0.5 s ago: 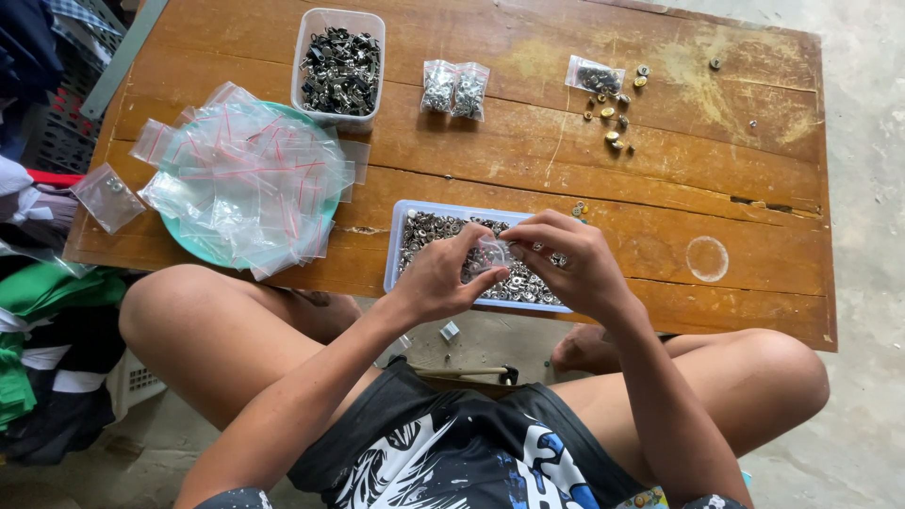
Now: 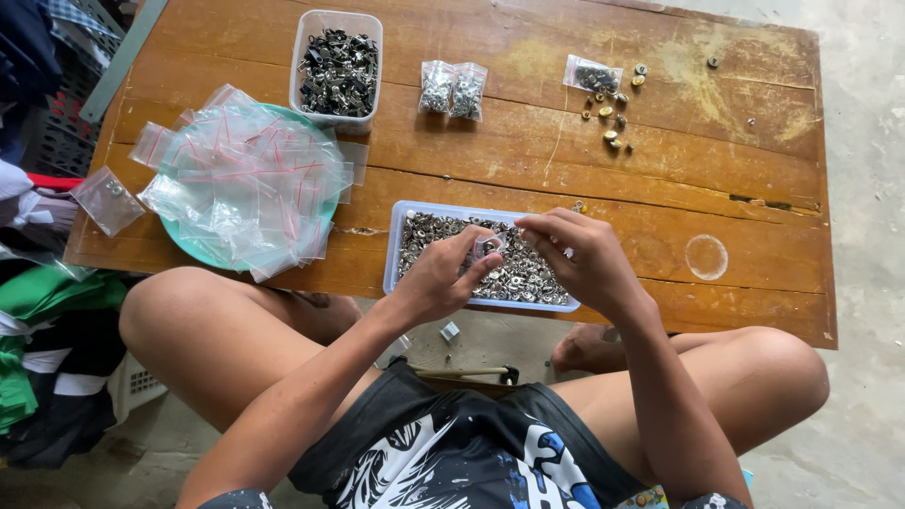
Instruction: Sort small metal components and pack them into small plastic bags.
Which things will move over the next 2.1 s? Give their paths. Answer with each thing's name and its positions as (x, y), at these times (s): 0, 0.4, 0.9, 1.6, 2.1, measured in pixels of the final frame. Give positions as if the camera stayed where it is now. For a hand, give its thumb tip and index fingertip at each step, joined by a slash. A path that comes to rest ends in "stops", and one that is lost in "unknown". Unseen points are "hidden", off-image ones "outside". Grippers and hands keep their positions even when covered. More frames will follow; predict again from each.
right hand: (527, 237)/(515, 226) (508, 274)/(506, 264) (506, 272)/(508, 264) (519, 257)/(509, 246) (512, 250)/(503, 235)

